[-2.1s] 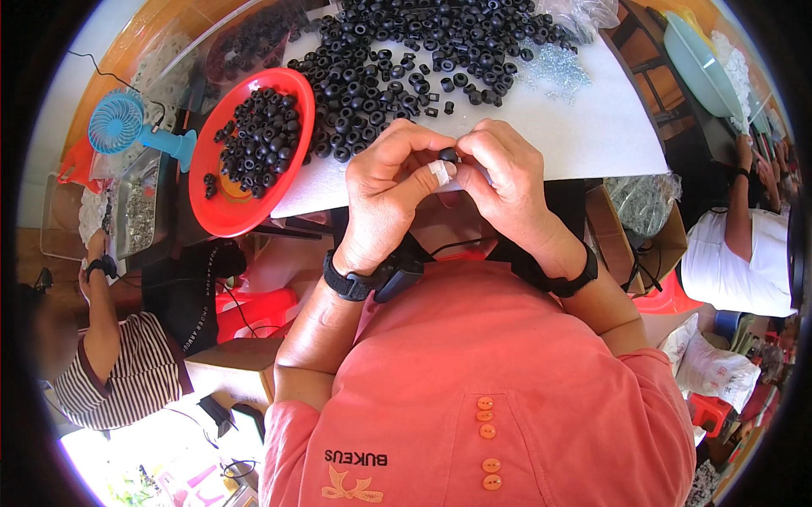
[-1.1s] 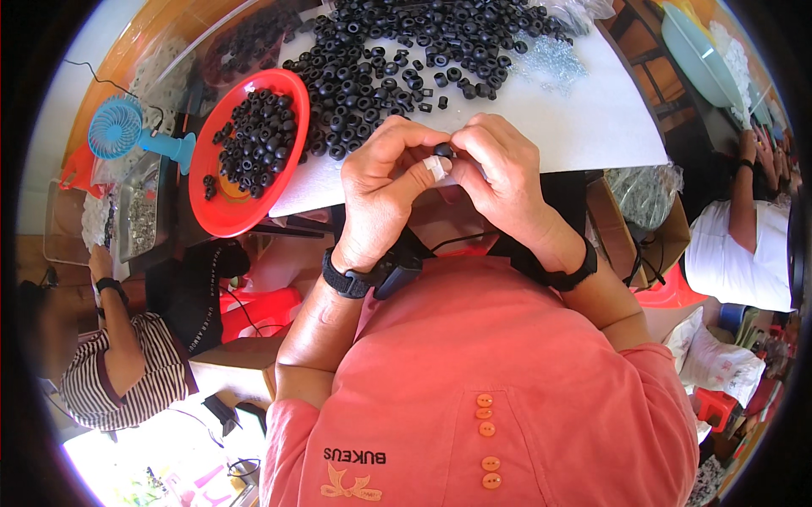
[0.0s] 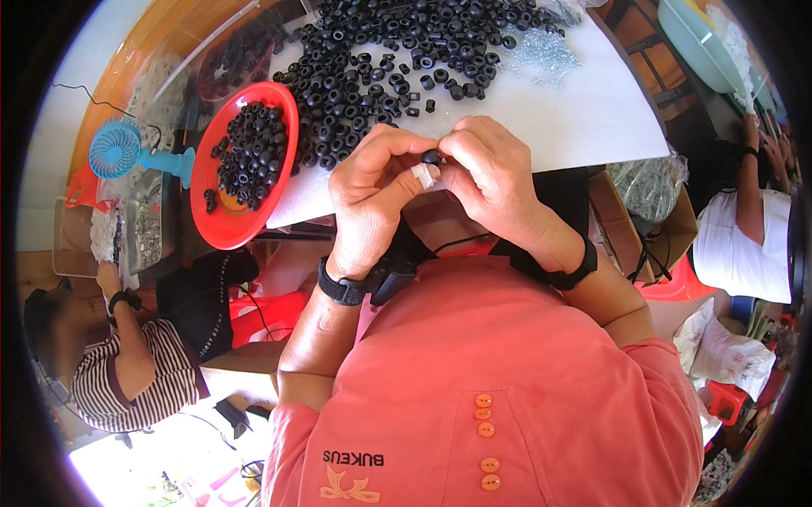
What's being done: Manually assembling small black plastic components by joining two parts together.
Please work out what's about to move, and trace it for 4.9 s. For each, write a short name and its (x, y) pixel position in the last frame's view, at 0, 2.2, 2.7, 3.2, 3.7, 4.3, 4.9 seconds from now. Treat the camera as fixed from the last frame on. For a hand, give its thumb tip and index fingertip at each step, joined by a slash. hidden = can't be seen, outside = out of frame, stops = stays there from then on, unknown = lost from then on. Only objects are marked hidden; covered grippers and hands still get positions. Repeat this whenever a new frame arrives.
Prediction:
round black plastic shell: (431, 157) (433, 159) (432, 160) (429, 157) (406, 144) (427, 129) (432, 115)
left hand: (429, 173)/(431, 148) (435, 172)/(433, 150) (435, 173)/(431, 151) (431, 171)/(430, 148) (404, 152)/(408, 130) (412, 131)/(426, 114) (416, 116)/(427, 100)
right hand: (445, 168)/(454, 157) (442, 168)/(452, 156) (441, 169)/(452, 156) (444, 165)/(453, 155) (451, 135)/(462, 125) (436, 114)/(442, 119) (443, 105)/(439, 104)

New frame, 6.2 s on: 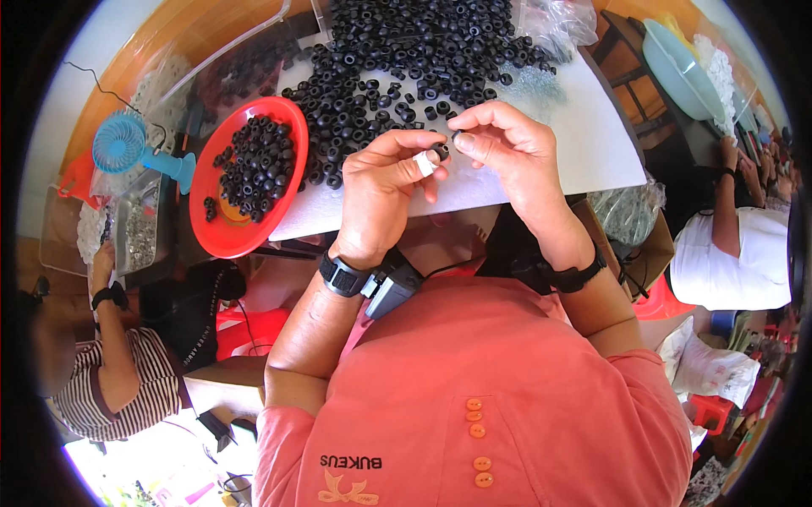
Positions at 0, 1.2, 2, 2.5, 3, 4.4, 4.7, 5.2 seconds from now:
round black plastic shell: (439, 151) (433, 160) (439, 160) (441, 162) (441, 165) (445, 168) (448, 170) (452, 176)
left hand: (429, 153)/(438, 139) (427, 160)/(433, 147) (436, 164)/(438, 148) (433, 168)/(439, 149) (437, 168)/(441, 150) (436, 164)/(442, 154) (437, 164)/(439, 148) (437, 176)/(433, 151)
right hand: (459, 139)/(456, 127) (439, 154)/(438, 152) (452, 157)/(450, 155) (460, 161)/(458, 153) (459, 166)/(461, 159) (449, 187)/(465, 169) (443, 186)/(464, 170) (438, 189)/(461, 175)

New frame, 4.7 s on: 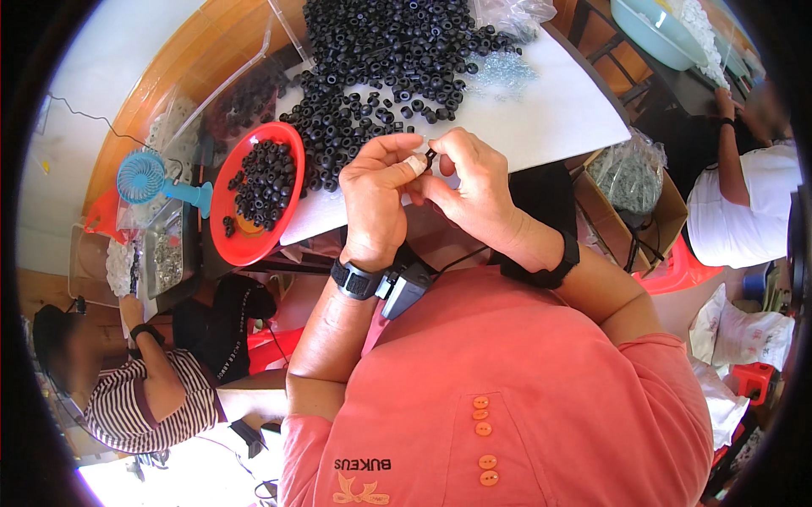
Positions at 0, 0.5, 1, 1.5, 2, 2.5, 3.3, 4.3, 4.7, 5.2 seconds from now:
round black plastic shell: (429, 160) (433, 164) (430, 166) (433, 172) (434, 164) (435, 166) (432, 170) (444, 203) hidden hidden
left hand: (417, 155)/(418, 142) (418, 166)/(412, 145) (420, 169)/(421, 148) (424, 174)/(419, 151) (422, 168)/(423, 144) (424, 167)/(427, 148) (419, 172)/(423, 150) (426, 212)/(434, 202) (439, 160)/(454, 144) (450, 164)/(464, 151)
right hand: (428, 176)/(441, 156) (424, 179)/(441, 162) (432, 175)/(441, 164) (431, 181)/(435, 163) (430, 176)/(438, 156) (433, 176)/(436, 157) (429, 182)/(436, 166) (442, 213)/(462, 192) (465, 140)/(470, 137) (470, 156)/(473, 143)

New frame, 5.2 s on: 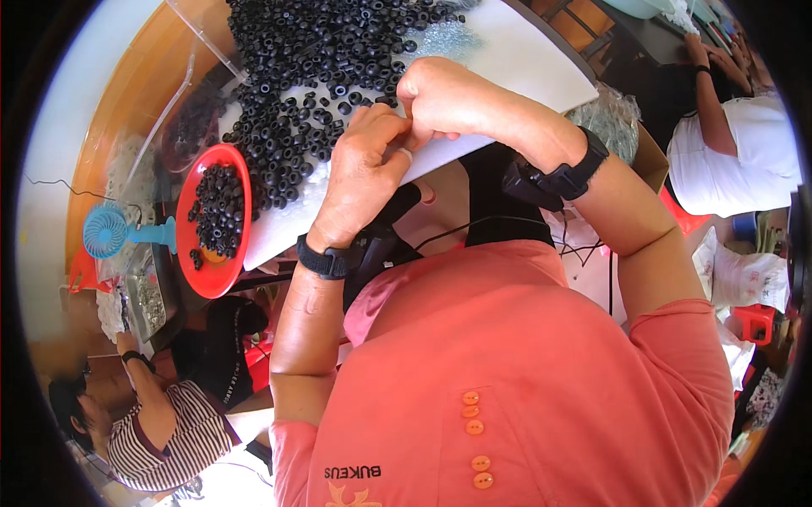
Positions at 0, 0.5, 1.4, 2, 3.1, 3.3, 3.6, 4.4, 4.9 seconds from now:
round black plastic shell: hidden hidden (436, 127) (431, 127) (409, 135) (404, 133) stops
small black plastic insert: hidden hidden (421, 116) (421, 116) (421, 116) (419, 116) (416, 115) (407, 115) (399, 116)
left hand: (400, 155)/(413, 139) (399, 162)/(410, 139) (420, 139)/(422, 130) (415, 135)/(419, 125) (405, 142)/(407, 129) (400, 139)/(402, 127) (397, 138)/(401, 127) (398, 135)/(402, 127) (398, 131)/(402, 124)
right hand: (421, 142)/(423, 127) (435, 139)/(433, 125) (446, 134)/(445, 127) (440, 138)/(438, 118) (433, 105)/(429, 102) (430, 115)/(423, 110) (441, 121)/(431, 114) (409, 114)/(409, 111) (401, 116)/(398, 111)

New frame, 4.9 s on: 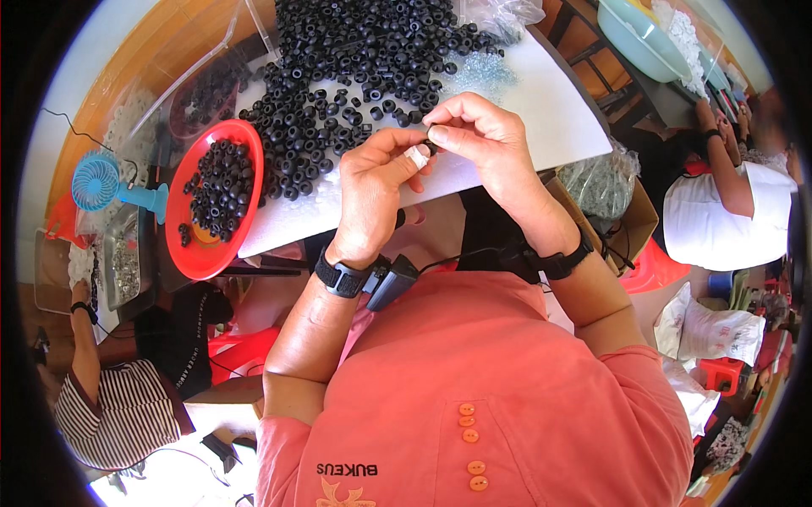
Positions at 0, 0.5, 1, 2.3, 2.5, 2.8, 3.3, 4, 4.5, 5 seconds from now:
round black plastic shell: (429, 148) (427, 152) (429, 152) (429, 153) (438, 150) (438, 155) (438, 161) (441, 168) (438, 173) (428, 163)
left hand: (425, 147)/(429, 141) (425, 149)/(426, 142) (423, 152)/(426, 144) (422, 150)/(429, 143) (425, 151)/(435, 149) (431, 152)/(438, 157) (427, 164)/(437, 161) (434, 167)/(439, 165) (430, 163)/(437, 167) (417, 153)/(428, 148)
right hand: (433, 133)/(430, 127) (434, 141)/(434, 136) (434, 147)/(435, 146) (428, 164)/(440, 146) (436, 161)/(453, 143) (435, 167)/(454, 151) (436, 169)/(455, 155) (452, 170)/(457, 162) (448, 159)/(455, 164) (433, 147)/(438, 146)

